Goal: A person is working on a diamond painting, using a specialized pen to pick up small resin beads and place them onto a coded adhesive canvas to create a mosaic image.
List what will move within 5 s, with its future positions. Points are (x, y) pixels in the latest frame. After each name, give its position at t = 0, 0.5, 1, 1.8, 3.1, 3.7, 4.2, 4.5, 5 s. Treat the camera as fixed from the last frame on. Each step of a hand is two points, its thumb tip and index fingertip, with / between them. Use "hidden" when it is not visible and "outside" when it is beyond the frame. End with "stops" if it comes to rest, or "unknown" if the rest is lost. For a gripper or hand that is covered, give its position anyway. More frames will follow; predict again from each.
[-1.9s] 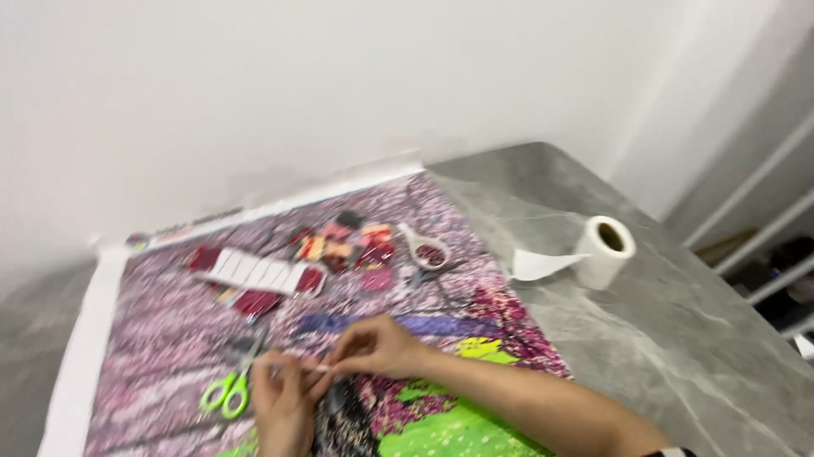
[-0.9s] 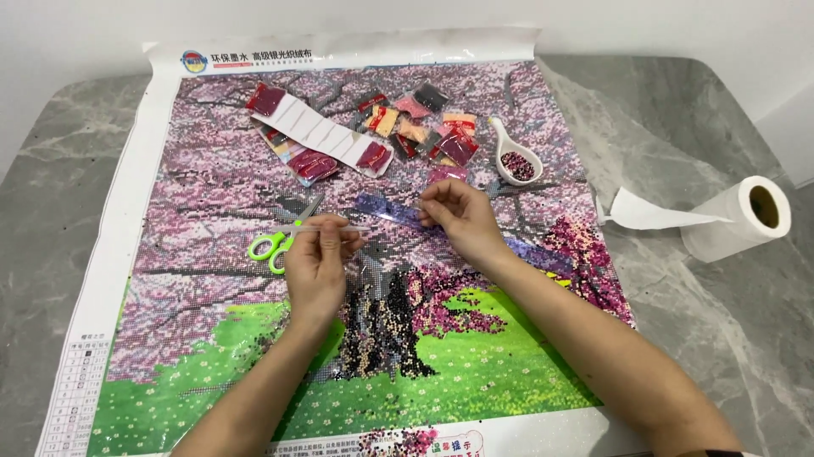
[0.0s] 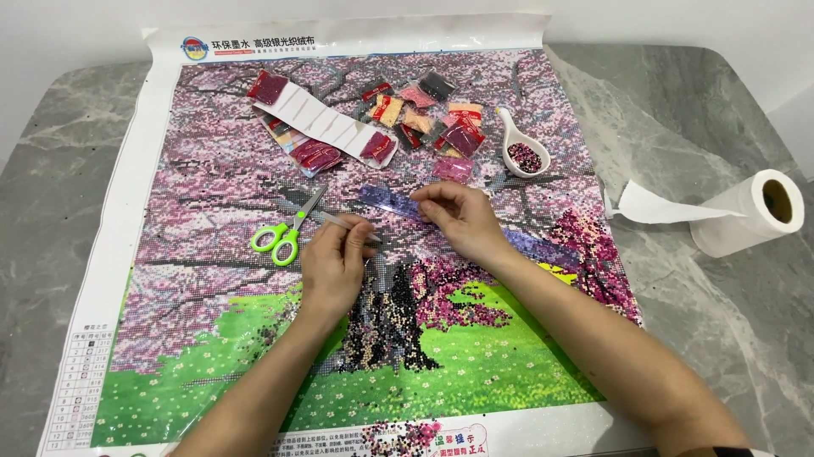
translucent white diamond painting pen: (343, 225) (344, 224) (350, 227) (337, 222) (287, 290) (322, 292) (338, 251) (336, 261) (350, 284)
left hand: (365, 223)/(373, 231) (362, 223)/(371, 230) (367, 226)/(374, 234) (342, 220)/(357, 229) (356, 293)/(336, 272) (402, 289)/(376, 279) (407, 253)/(393, 251) (397, 253)/(389, 248) (391, 291)/(383, 285)
right hand: (425, 204)/(415, 197) (424, 206)/(412, 197) (425, 214)/(407, 216) (419, 229)/(387, 243) (449, 265)/(441, 265) (448, 288)/(451, 251) (433, 261)/(444, 244) (430, 258)/(445, 245) (460, 231)/(463, 219)

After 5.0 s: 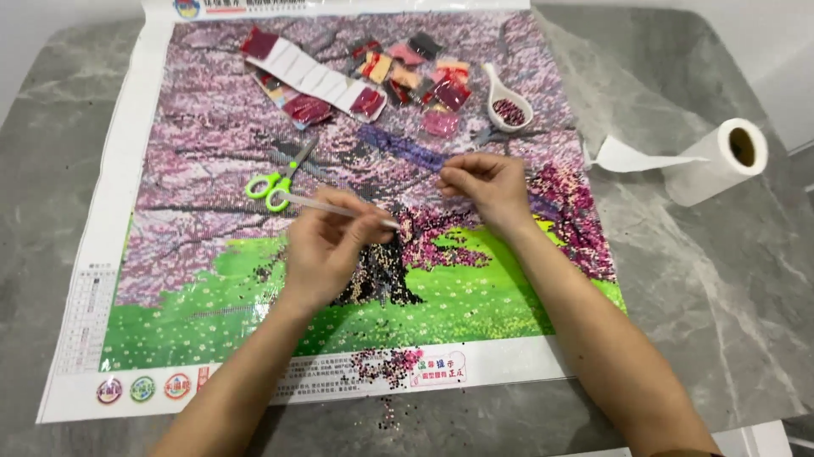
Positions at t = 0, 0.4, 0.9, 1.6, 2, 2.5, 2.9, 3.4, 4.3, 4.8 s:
translucent white diamond painting pen: (340, 211) (399, 232) (438, 211) (440, 218) (441, 217) (457, 231) (459, 231) (459, 229) (455, 220) (461, 230)
left hand: (376, 216)/(369, 214) (428, 242)/(429, 231) (452, 223)/(456, 217) (453, 227)/(456, 225) (457, 227)/(459, 223) (470, 242)/(475, 240) (470, 240)/(475, 240) (472, 241)/(478, 237) stops
right hand: (444, 174)/(447, 165) (435, 187)/(434, 177) stops

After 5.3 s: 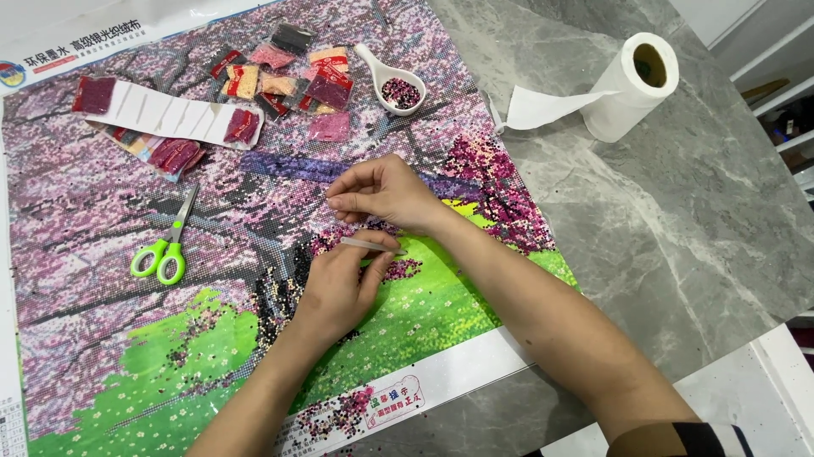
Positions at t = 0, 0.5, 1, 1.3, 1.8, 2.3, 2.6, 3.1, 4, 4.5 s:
translucent white diamond painting pen: (371, 246) (370, 245) (369, 243) (369, 243) (371, 244) (363, 241) (389, 244) (429, 278) (427, 270) (383, 252)
left hand: (389, 253)/(396, 247) (389, 251)/(396, 245) (385, 250)/(394, 242) (386, 249)/(393, 241) (388, 250)/(395, 243) (386, 248)/(394, 242) (394, 256)/(399, 261) (419, 283)/(415, 260) (420, 287)/(424, 262) (382, 276)/(380, 277)

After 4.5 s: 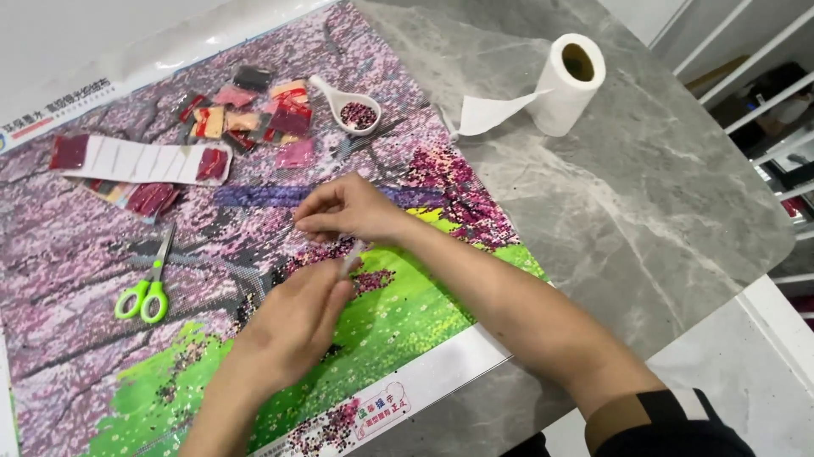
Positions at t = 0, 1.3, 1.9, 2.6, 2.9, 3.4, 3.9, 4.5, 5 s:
translucent white diamond painting pen: (348, 265) (412, 310) (362, 281) (375, 290) (375, 288) (376, 289) (381, 295) (384, 297) (359, 288)
left hand: (349, 288)/(349, 290) (401, 316)/(389, 315) (383, 291)/(385, 307) (395, 294)/(401, 293) (394, 293)/(400, 292) (394, 296)/(399, 293) (398, 305)/(405, 301) (400, 307)/(408, 302) (387, 306)/(390, 294)

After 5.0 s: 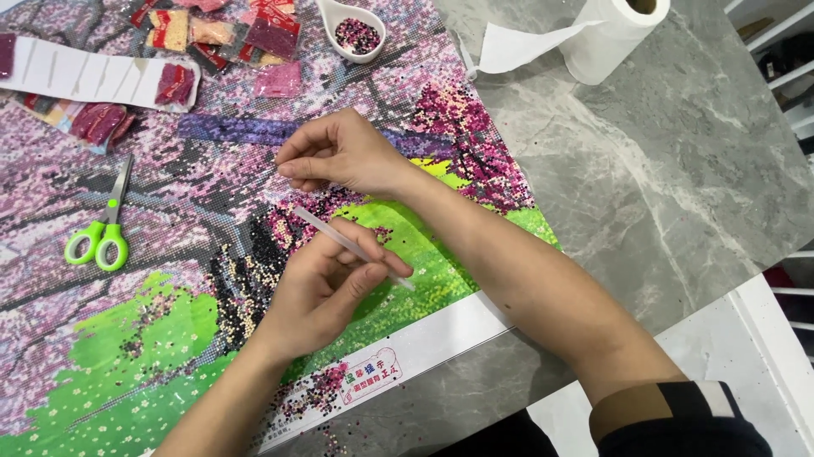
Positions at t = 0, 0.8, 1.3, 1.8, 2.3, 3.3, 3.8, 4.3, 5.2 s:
translucent white diamond painting pen: (354, 248) (417, 297) (123, 215) (32, 259) (49, 286) outside outside outside outside
left hand: (385, 270)/(390, 257) (387, 303)/(396, 297) (167, 237)/(191, 221) (76, 282)/(117, 258) (115, 304)/(152, 283) outside outside outside outside/(21, 438)
right hand: (283, 173)/(278, 161) (285, 171)/(278, 163) (276, 164)/(267, 144) (238, 236)/(221, 174) (213, 205)/(225, 177) outside/(226, 417) outside/(229, 434) outside/(246, 413) outside/(230, 414)

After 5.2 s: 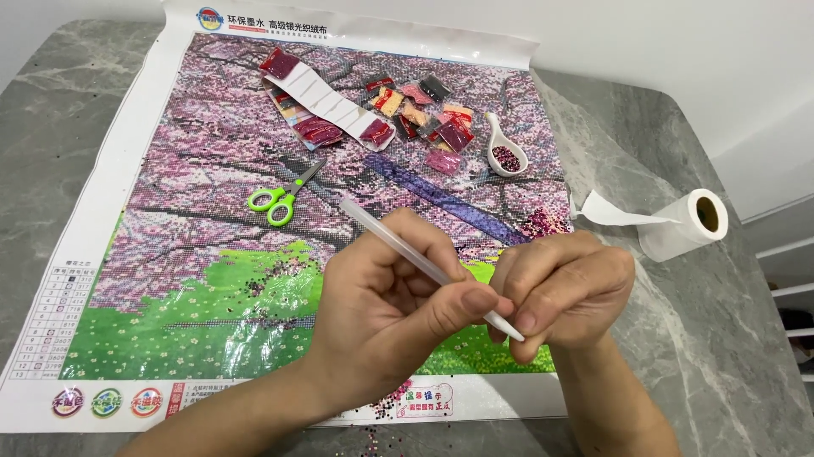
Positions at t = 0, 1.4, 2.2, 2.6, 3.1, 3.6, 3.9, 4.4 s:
translucent white diamond painting pen: (432, 270) (430, 285) (431, 286) (431, 290) (424, 302) (414, 297) (411, 293) (412, 288)
left hand: (486, 295)/(454, 281) (475, 297)/(434, 281) (475, 304)/(435, 283) (473, 306)/(435, 284) (476, 318)/(434, 295) (465, 312)/(424, 289) (464, 306)/(424, 287) (462, 300)/(424, 282)
right hand: (518, 362)/(517, 327) (559, 319)/(558, 290) (550, 324)/(548, 293) (553, 322)/(550, 294) (546, 324)/(546, 291) (548, 313)/(548, 282) (543, 317)/(549, 276) (535, 318)/(532, 279)

